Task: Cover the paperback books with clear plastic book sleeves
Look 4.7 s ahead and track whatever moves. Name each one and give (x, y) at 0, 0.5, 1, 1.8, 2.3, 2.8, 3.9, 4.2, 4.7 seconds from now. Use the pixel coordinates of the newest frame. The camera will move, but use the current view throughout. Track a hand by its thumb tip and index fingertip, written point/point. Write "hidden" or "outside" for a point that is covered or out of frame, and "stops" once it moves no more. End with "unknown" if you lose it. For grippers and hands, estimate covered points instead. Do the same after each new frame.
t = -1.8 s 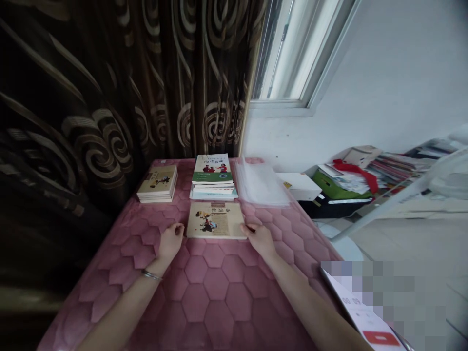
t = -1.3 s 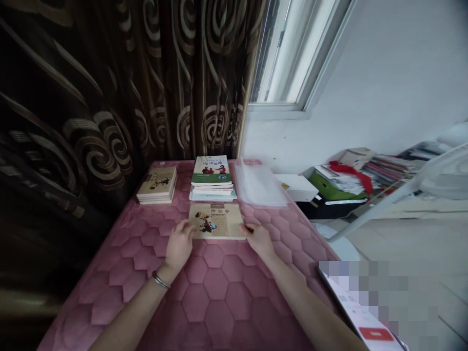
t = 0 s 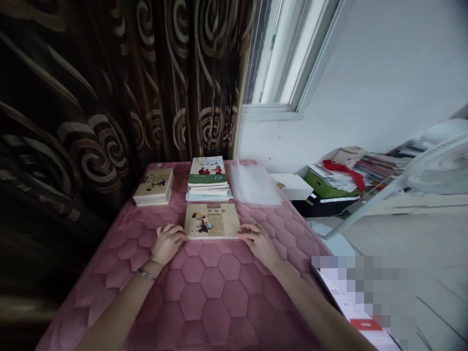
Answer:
tan illustrated paperback: (212, 221) (212, 221) (212, 221) (215, 232) (215, 228) stops
left hand: (184, 235)/(185, 241) (213, 239)/(216, 234) (224, 239)/(224, 238) (208, 249)/(215, 246) (196, 230)/(202, 228) (191, 234)/(202, 231) (206, 254)/(207, 258) (202, 254)/(202, 259) (197, 253)/(199, 257)
right hand: (242, 235)/(236, 236) (228, 222)/(232, 228) unknown

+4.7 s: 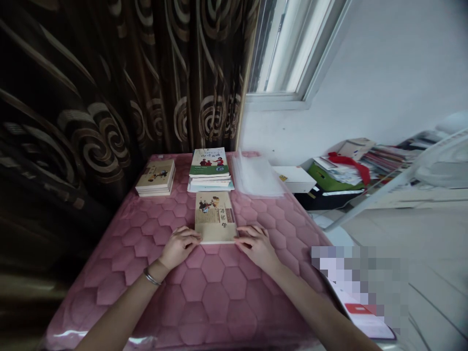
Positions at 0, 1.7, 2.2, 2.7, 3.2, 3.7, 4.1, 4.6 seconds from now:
left hand: (198, 241)/(200, 245) (200, 221)/(198, 220) (196, 217)/(196, 217) unknown
right hand: (238, 240)/(234, 241) (229, 223)/(232, 220) (239, 214)/(239, 215) (244, 212)/(239, 210) (243, 212)/(238, 207) (246, 214)/(241, 212) (215, 233)/(212, 232) (238, 229)/(238, 230)

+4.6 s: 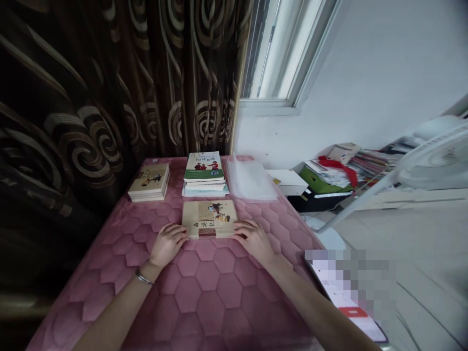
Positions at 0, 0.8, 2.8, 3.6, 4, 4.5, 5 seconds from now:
tan illustrated paperback: (210, 218) (210, 220) (216, 212) (217, 215) (212, 218) (212, 226) (214, 231)
left hand: (187, 237)/(190, 237) (201, 254)/(204, 241) (203, 208)/(200, 206) (200, 220)/(198, 216) (191, 211)/(192, 210) (204, 222)/(199, 223) (202, 242)/(197, 241)
right hand: (233, 234)/(233, 236) (210, 209)/(208, 203) unknown

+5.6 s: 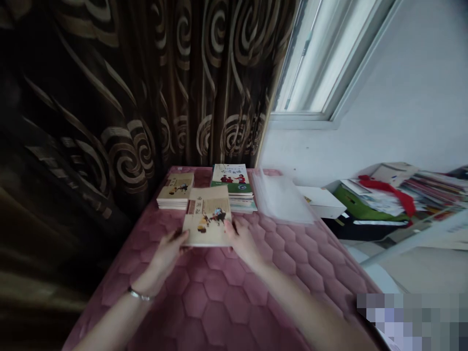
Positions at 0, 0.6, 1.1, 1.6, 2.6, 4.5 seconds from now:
tan illustrated paperback: (208, 216) (179, 184) stops
left hand: (192, 230)/(188, 229) (164, 192)/(164, 190) (160, 201)/(162, 197) (168, 212)/(161, 200) (165, 208)/(162, 203) (203, 236)/(200, 228)
right hand: (225, 219)/(225, 228) (189, 184)/(189, 192) (187, 187)/(190, 190) (189, 199)/(196, 187) (188, 208)/(195, 193) (273, 218)/(269, 221)

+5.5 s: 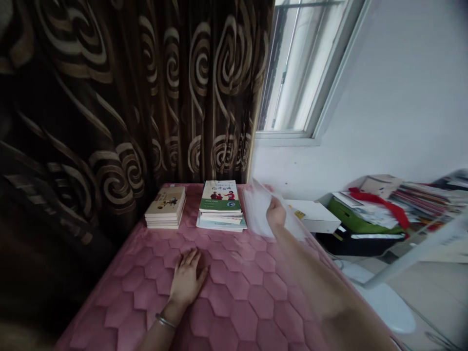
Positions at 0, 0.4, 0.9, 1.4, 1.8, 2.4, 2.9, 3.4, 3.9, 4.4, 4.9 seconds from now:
clear plastic book sleeve: (272, 207) (267, 253) (242, 297) (249, 292) (252, 291) (248, 294) (209, 291) (209, 295) (211, 292) (208, 280) (206, 287)
left hand: (205, 268)/(201, 253) (199, 265)/(201, 254) (198, 263)/(199, 254) (242, 315)/(237, 284) (245, 324)/(242, 295) (254, 335)/(256, 302) (149, 314)/(136, 305) (219, 341)/(227, 305) outside/(230, 304) (235, 317)/(232, 280) (235, 317)/(231, 280)
right hand: (273, 200)/(270, 199) (252, 281)/(236, 260) (246, 302)/(238, 291) (270, 274)/(268, 267) (272, 274)/(270, 268) (259, 288)/(249, 281) (266, 275)/(267, 269) (267, 276)/(268, 270) (273, 279)/(264, 271) (271, 263)/(263, 260) (235, 203)/(240, 208)

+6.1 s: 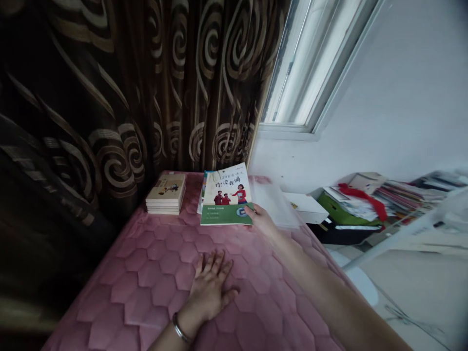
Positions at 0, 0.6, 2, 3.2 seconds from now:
green and white paperback: (226, 196) (255, 279) stops
left hand: (237, 293)/(232, 262) (219, 286)/(227, 261) (222, 293)/(221, 263) (222, 303)/(223, 267)
right hand: (243, 207)/(243, 209) (283, 297)/(280, 306) (282, 303)/(282, 306) (283, 307)/(285, 309)

